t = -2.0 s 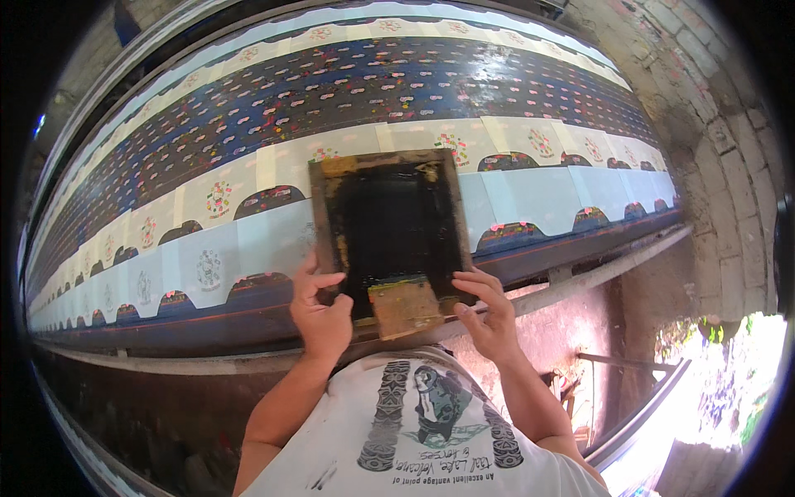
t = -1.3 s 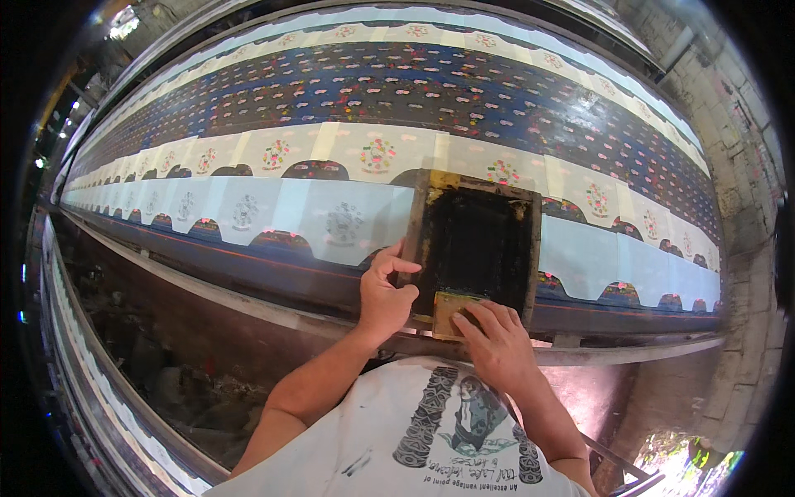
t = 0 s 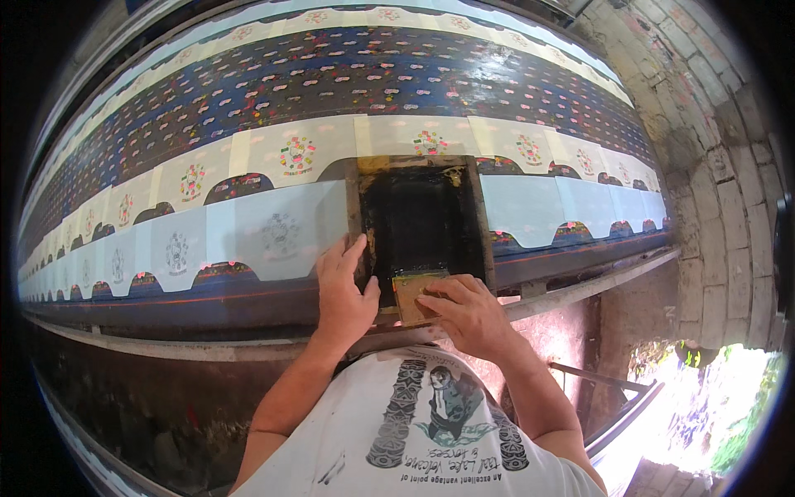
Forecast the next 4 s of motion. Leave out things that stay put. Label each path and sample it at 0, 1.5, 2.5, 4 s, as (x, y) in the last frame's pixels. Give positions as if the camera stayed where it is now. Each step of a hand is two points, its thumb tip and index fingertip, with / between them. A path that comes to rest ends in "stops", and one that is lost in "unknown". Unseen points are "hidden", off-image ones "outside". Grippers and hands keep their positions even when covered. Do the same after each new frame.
wooden screen printing frame with black ink: (420, 234) (531, 218) (527, 222) (589, 219)
small wooden squeegee: (421, 298) (541, 273) (533, 182) (593, 264)
left hand: (369, 281)/(365, 244) (492, 267)/(497, 251) (490, 264)/(497, 254) (559, 253)/(568, 242)
right hand: (441, 323)/(427, 297) (559, 291)/(559, 273) (550, 189)/(534, 176) (612, 265)/(615, 251)

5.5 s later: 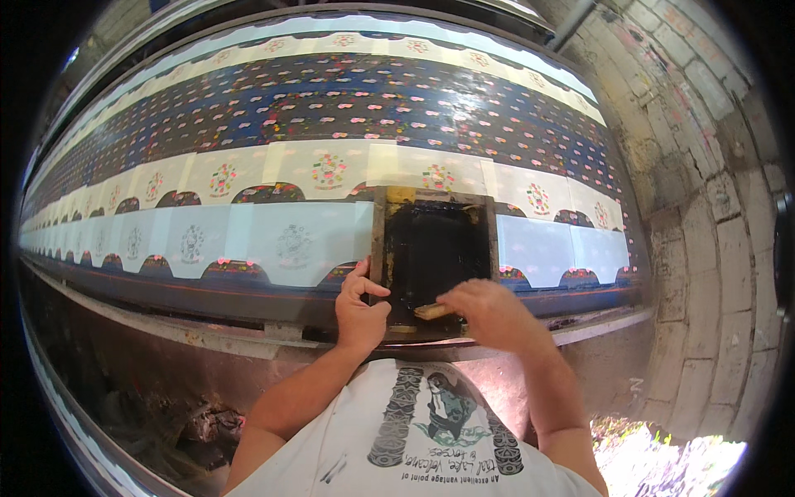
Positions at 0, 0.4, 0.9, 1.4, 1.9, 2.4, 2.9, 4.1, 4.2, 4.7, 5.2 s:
wooden screen printing frame with black ink: (435, 261) (437, 265) (434, 263) (441, 262) (530, 263) (543, 265) (541, 260) (542, 265) (542, 264) (547, 265) (601, 267)
small wooden squeegee: (440, 309) (442, 216) (434, 314) (440, 321) (528, 314) (542, 314) (548, 311) (549, 291) (549, 308) (546, 312) (602, 307)
left hand: (385, 302)/(385, 295) (382, 304)/(382, 296) (379, 300)/(384, 277) (382, 297)/(385, 281) (478, 297)/(482, 282) (497, 300)/(502, 288) (501, 300)/(506, 291) (502, 304)/(508, 288) (502, 303)/(507, 283) (501, 298)/(503, 281) (568, 296)/(573, 283)
right hand: (464, 312)/(443, 298) (464, 228)/(443, 213) (451, 331)/(432, 312) (487, 326)/(489, 304) (563, 322)/(563, 302) (574, 319)/(577, 304) (559, 324)/(552, 310) (562, 297)/(550, 284) (561, 319)/(549, 306) (581, 315)/(581, 296) (625, 311)/(623, 295)

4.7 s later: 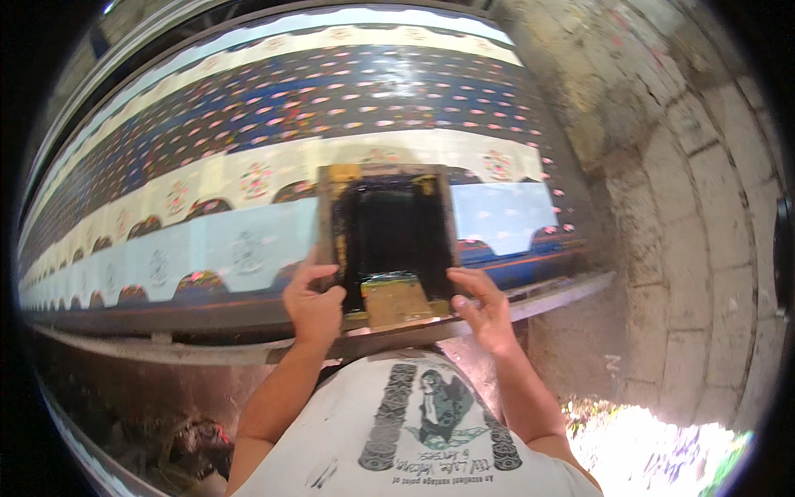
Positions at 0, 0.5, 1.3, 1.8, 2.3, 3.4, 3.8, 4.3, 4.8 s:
wooden screen printing frame with black ink: (388, 242) (493, 231) (503, 230) (513, 231) (506, 231) (433, 324) (424, 394) (508, 401) (549, 378)
small wooden squeegee: (396, 302) (503, 285) (521, 278) (503, 186) (519, 267) (468, 392) (483, 425) (558, 390) (588, 364)
left hand: (337, 290)/(334, 270) (448, 276)/(448, 258) (467, 273)/(467, 254) (474, 263)/(468, 237) (465, 260)/(466, 238) (392, 416)/(362, 408) (427, 468)/(397, 477) (521, 461)/(502, 449) (563, 435)/(544, 424)
right hand: (450, 301)/(449, 276) (544, 286)/(541, 263) (540, 287)/(526, 276) (523, 195)/(506, 185) (527, 280)/(516, 265) (507, 297)/(475, 307) (481, 336)/(464, 366) (525, 329)/(523, 355) (558, 307)/(549, 326)

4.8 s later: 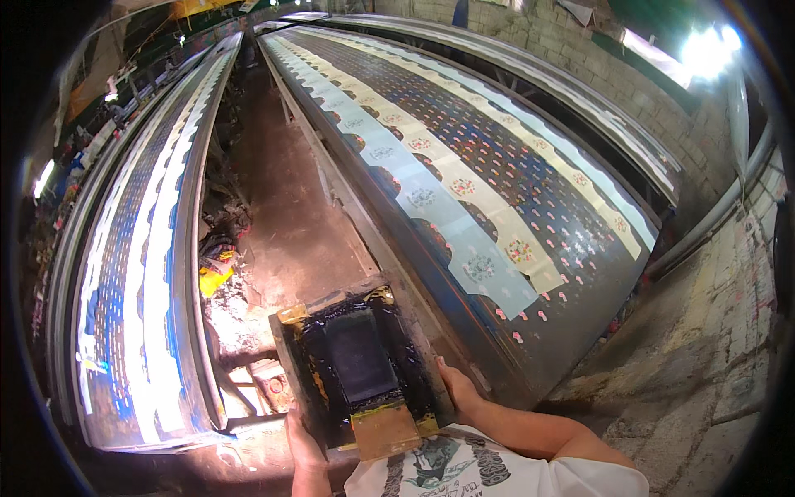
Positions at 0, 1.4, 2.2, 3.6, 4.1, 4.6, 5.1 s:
wooden screen printing frame with black ink: (360, 368) (487, 346) (517, 317) (598, 247) (630, 235) (639, 227) (651, 209)
small wooden squeegee: (385, 431) (512, 403) (549, 364) (614, 288) (646, 267) (653, 258) (664, 234)
left hand: (291, 399)/(306, 386) (434, 398)/(439, 394) (499, 368)/(492, 363) (586, 264)/(573, 261) (630, 244)/(620, 241) (630, 237)/(623, 237) (649, 216)/(643, 215)
right hand: (438, 355)/(417, 368) (541, 326)/(512, 338) (558, 296)/(539, 313) (621, 247)/(612, 255) (642, 239)/(636, 247) (659, 233)/(652, 231) (667, 217)/(660, 214)

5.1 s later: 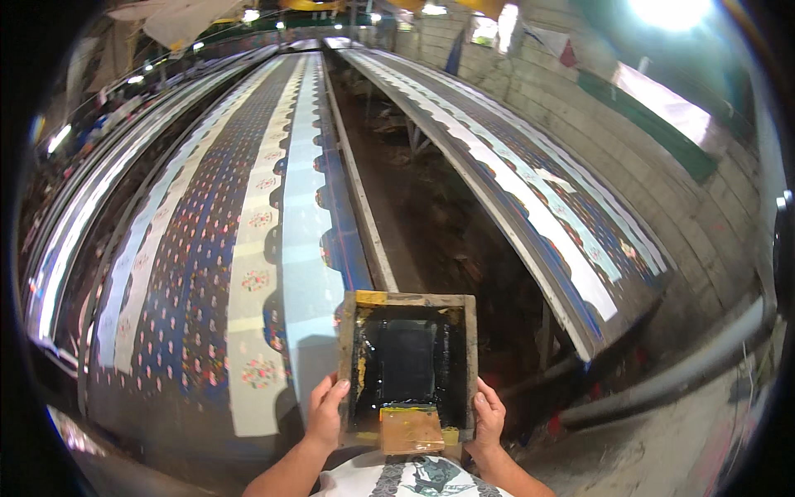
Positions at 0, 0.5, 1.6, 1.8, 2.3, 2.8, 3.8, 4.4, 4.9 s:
wooden screen printing frame with black ink: (407, 368) (477, 336) (335, 381) (335, 378) (336, 381) (338, 385) (337, 386) (341, 384) (322, 314)
small wooden squeegee: (411, 430) (498, 389) (387, 363) (387, 358) (391, 363) (386, 369) (363, 380) (390, 371) (369, 304)
left hand: (343, 383)/(353, 373) (446, 365)/(437, 350) (377, 416)/(350, 436) (378, 413)/(352, 432) (381, 412)/(353, 431) (382, 418)/(353, 437) (372, 428)/(351, 442) (383, 423)/(354, 434) (362, 354)/(346, 352)
right hand: (476, 393)/(472, 377) (533, 344)/(523, 334) (353, 322)/(336, 322) (355, 322)/(338, 322) (396, 340)/(378, 350) (389, 345)/(379, 365) (370, 362)/(361, 384) (391, 343)/(371, 347) (366, 275)/(350, 274)

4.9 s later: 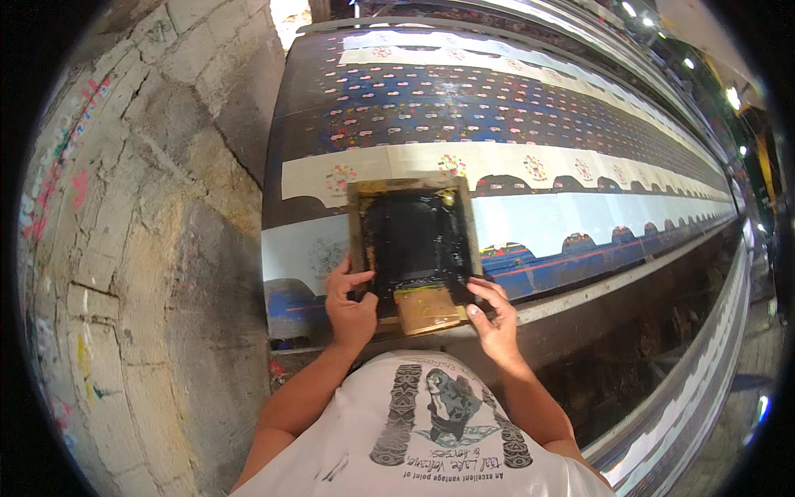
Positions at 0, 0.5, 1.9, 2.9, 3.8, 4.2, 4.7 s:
wooden screen printing frame with black ink: (414, 248) (448, 247) (450, 249) (537, 235) stops
small wooden squeegee: (427, 308) (457, 302) (457, 279) (548, 282) (543, 221) (540, 223) (553, 280)
left hand: (367, 294)/(368, 276) (403, 293)/(404, 274) (411, 291)/(403, 265) (499, 272)/(503, 263) stops
right hand: (468, 307)/(469, 285) (477, 320)/(471, 301) (474, 296)/(451, 274) (577, 282)/(577, 267) (559, 223)/(543, 217) (555, 227)/(538, 219) (562, 296)/(555, 281)

